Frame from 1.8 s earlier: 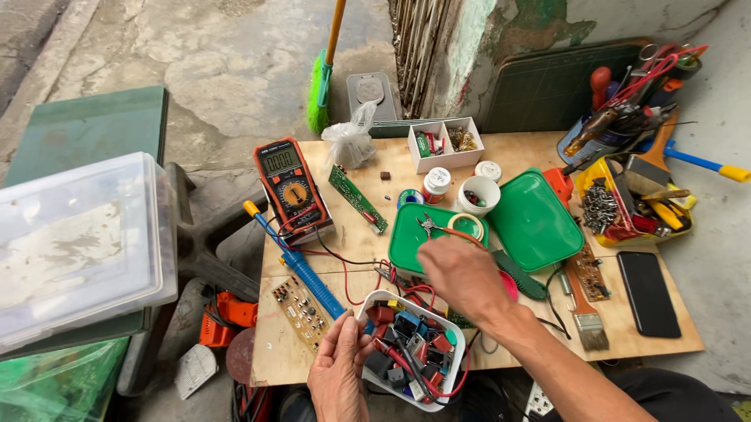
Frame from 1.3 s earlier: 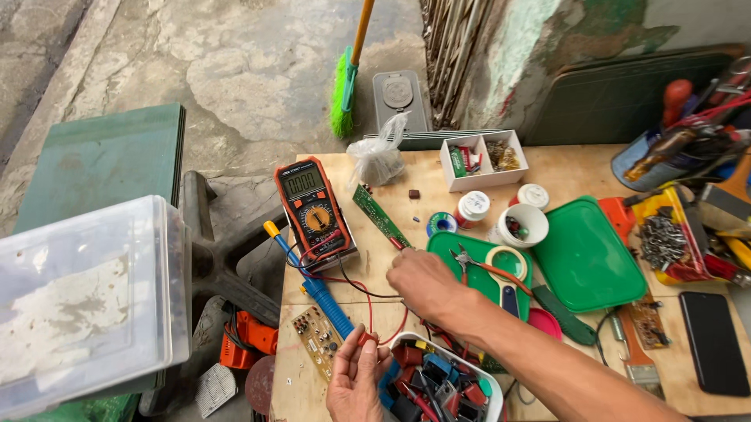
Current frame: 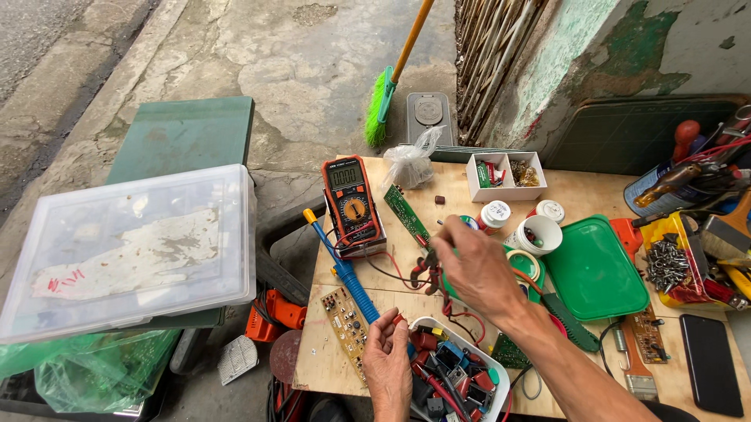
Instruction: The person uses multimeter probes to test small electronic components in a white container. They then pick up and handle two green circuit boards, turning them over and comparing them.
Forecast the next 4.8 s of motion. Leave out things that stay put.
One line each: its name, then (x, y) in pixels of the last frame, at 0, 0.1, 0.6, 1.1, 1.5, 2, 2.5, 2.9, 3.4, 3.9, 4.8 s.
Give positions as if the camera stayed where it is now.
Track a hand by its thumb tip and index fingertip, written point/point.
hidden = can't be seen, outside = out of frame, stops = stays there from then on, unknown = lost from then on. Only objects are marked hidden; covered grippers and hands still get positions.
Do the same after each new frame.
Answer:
red and black long-nose pliers: (429, 265) (441, 260) (414, 260) (395, 261) (457, 239) (603, 189) (473, 352) (467, 374) (451, 395) (450, 395) (464, 403)
small red-brown capacitor: (398, 319) (397, 319) (394, 316) (392, 313) (390, 315) (390, 318) (404, 318) (406, 327) (423, 344) (423, 351) (444, 360)
left hand: (401, 323)/(397, 311) (400, 324)/(396, 312) (405, 311)/(399, 302) (392, 311)/(388, 304) (391, 317)/(384, 308) (390, 319)/(383, 310) (401, 320)/(395, 310) (402, 328)/(396, 319) (425, 357)/(416, 343) (426, 362)/(418, 348) (447, 372)/(442, 355)
right hand: (434, 240)/(443, 248) (456, 237)/(458, 248) (483, 223)/(465, 233) (400, 263)/(402, 274) (395, 275)/(390, 270) (687, 177)/(659, 148) (452, 344)/(447, 353) (446, 391)/(432, 403) outside (440, 414)/outside (461, 406)/outside

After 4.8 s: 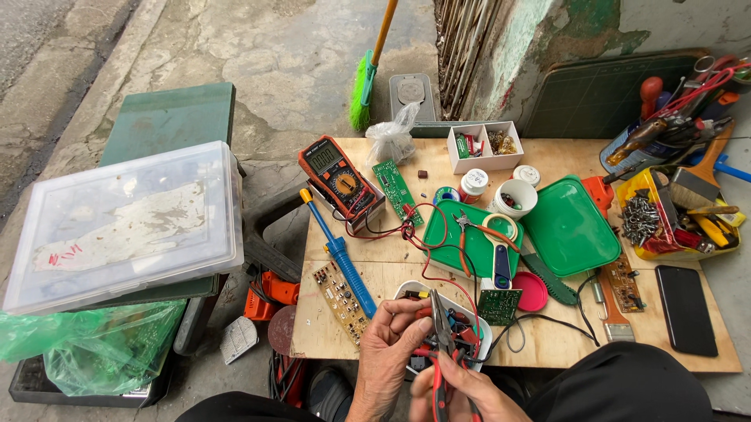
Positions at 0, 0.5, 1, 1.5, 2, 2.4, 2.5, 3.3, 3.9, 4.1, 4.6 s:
red and black long-nose pliers: (445, 351) (432, 355) (430, 351) (433, 353) (446, 362) (465, 341) (463, 341) (445, 358) (435, 370) stops
small red-brown capacitor: (424, 312) hidden hidden hidden (419, 309) (414, 306) (414, 306) (415, 312) (405, 315) stops
left hand: (427, 322)/(422, 308) (425, 319)/(422, 310) (424, 320)/(422, 309) (427, 322)/(427, 314) (419, 314)/(418, 301) (410, 309)/(407, 297) (411, 310)/(407, 297) (419, 322)/(418, 309) (401, 325)/(411, 311) stops
right hand: (443, 354)/(428, 375) (426, 370)/(400, 389) (417, 369)/(413, 400) (422, 361)/(416, 402) (436, 389)/(402, 394) (452, 352)/(450, 376) (451, 353)/(448, 370) (441, 369)/(421, 390) (433, 400)/(409, 408) (428, 403)/outside (427, 401)/(400, 408)

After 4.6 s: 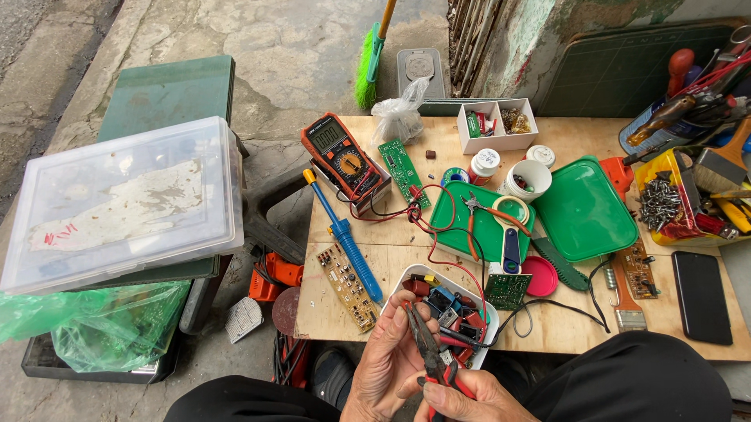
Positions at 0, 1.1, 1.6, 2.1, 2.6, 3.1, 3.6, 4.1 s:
red and black long-nose pliers: (435, 361) (447, 375) (455, 336) (462, 283) (467, 227) (468, 234) stops
small red-brown capacitor: (406, 305) (406, 295) (410, 293) (393, 308) (374, 337) (379, 315) (386, 286) (454, 243)
left hand: (402, 313)/(410, 297) (398, 294)/(404, 285) (400, 290)/(398, 283) (390, 309)/(391, 304) (370, 335)/(370, 334) (364, 349)/(371, 344) (358, 316)/(335, 310) (369, 319)/(325, 299)
right hand: (430, 388)/(403, 394) (433, 396)/(412, 391) (440, 346)/(438, 371) (454, 294)/(463, 278) (463, 242)/(486, 212) (378, 368)/(365, 344) (389, 298)/(385, 293) (458, 252)/(452, 226)

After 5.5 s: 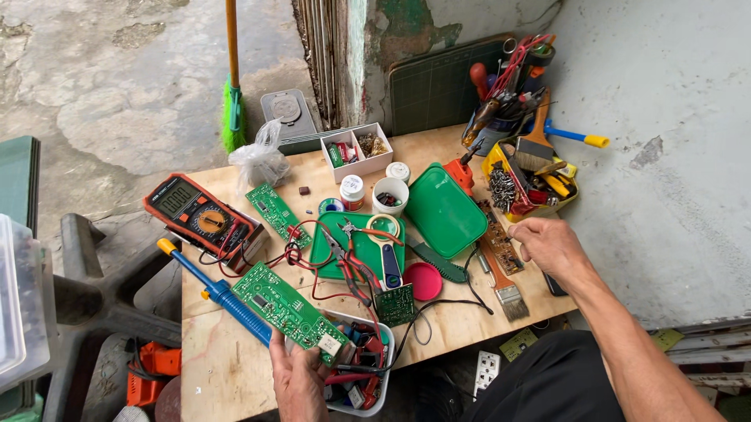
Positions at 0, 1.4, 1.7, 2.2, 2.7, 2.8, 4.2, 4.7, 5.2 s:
long circuit board with yellow and green sides: (290, 313) (243, 349) (246, 348) (251, 346) (254, 346) (250, 349) (277, 350) stops
square green circuit board: (394, 305) (333, 357) (323, 348) stops
red and black multimeter probes: (353, 373) (353, 373) (353, 373) (357, 378) (431, 313) (437, 320) hidden hidden hidden
left hand: (315, 351)/(282, 316) (274, 382)/(231, 363) (278, 377)/(255, 356) (282, 382)/(240, 360) (278, 381)/(239, 355) (275, 382)/(235, 362) (301, 378)/(267, 371) unknown
right hand: (512, 228)/(508, 244) (324, 342)/(346, 342) (362, 378)/(368, 356) (406, 361)/(391, 364) (474, 292)/(440, 292) (462, 305)/(424, 292) (297, 233)/(302, 234) (295, 234)/(299, 237) (290, 219)/(297, 219)

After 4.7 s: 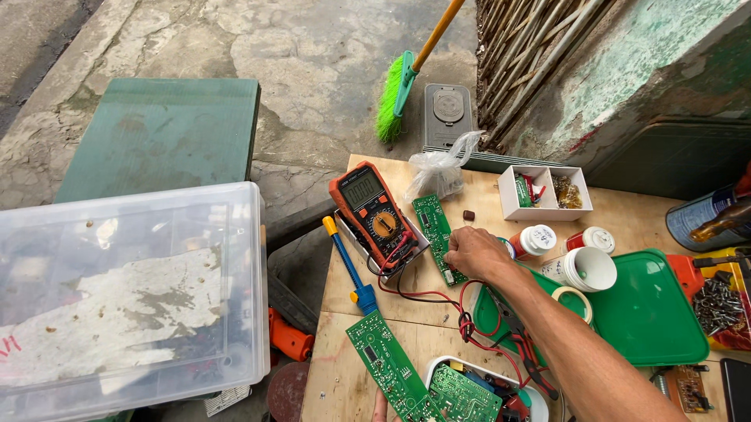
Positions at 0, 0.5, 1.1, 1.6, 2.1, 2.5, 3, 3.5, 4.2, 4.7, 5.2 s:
long circuit board with yellow and green sides: (391, 369) (392, 371) (414, 383) (426, 390) (431, 394) (438, 396) (441, 396) (442, 393) (447, 399) (441, 393) (434, 392)
long green circuit board: (439, 239) (452, 226) (515, 375) (509, 375) stops
right hand: (450, 258)/(453, 263) (464, 248)/(471, 250) (508, 406)/(515, 414) (506, 408)/(509, 410) (505, 410)/(507, 412) (504, 411)/(508, 413) (505, 411)/(507, 413) (506, 411)/(506, 414) (506, 411)/(507, 414) (506, 413)/(509, 419) outside

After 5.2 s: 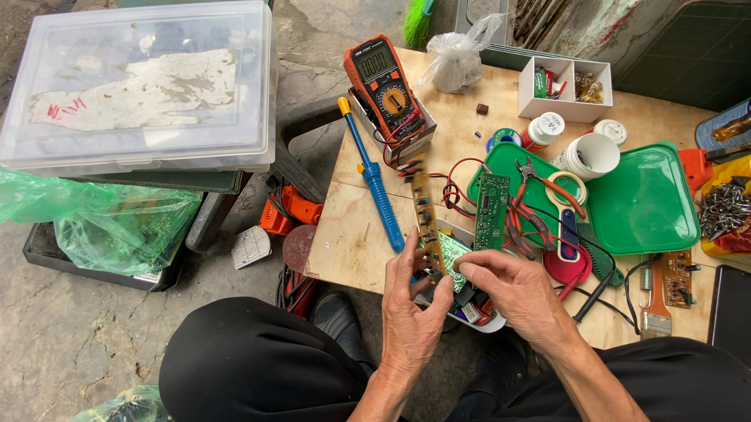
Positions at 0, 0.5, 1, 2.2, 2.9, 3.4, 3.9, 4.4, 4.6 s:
long circuit board with yellow and green sides: (425, 220) (446, 233) (440, 230) (433, 232) (428, 231) (436, 224) (432, 222) (428, 225) (434, 228)
left hand: (446, 281)/(414, 231) (449, 283)/(415, 238) (458, 289)/(440, 274) (459, 292)/(438, 276) (458, 291)/(433, 278) (454, 290)/(441, 273) (446, 286)/(435, 271) (441, 283)/(429, 272) (430, 274)/(424, 267)
right hand: (465, 269)/(456, 264) (462, 273)/(449, 271) (465, 273)/(451, 271) (457, 275)/(448, 278) (454, 273)/(448, 283) (459, 270)/(448, 279) (459, 272)/(442, 273) (461, 267)/(441, 272) (477, 250)/(471, 252)

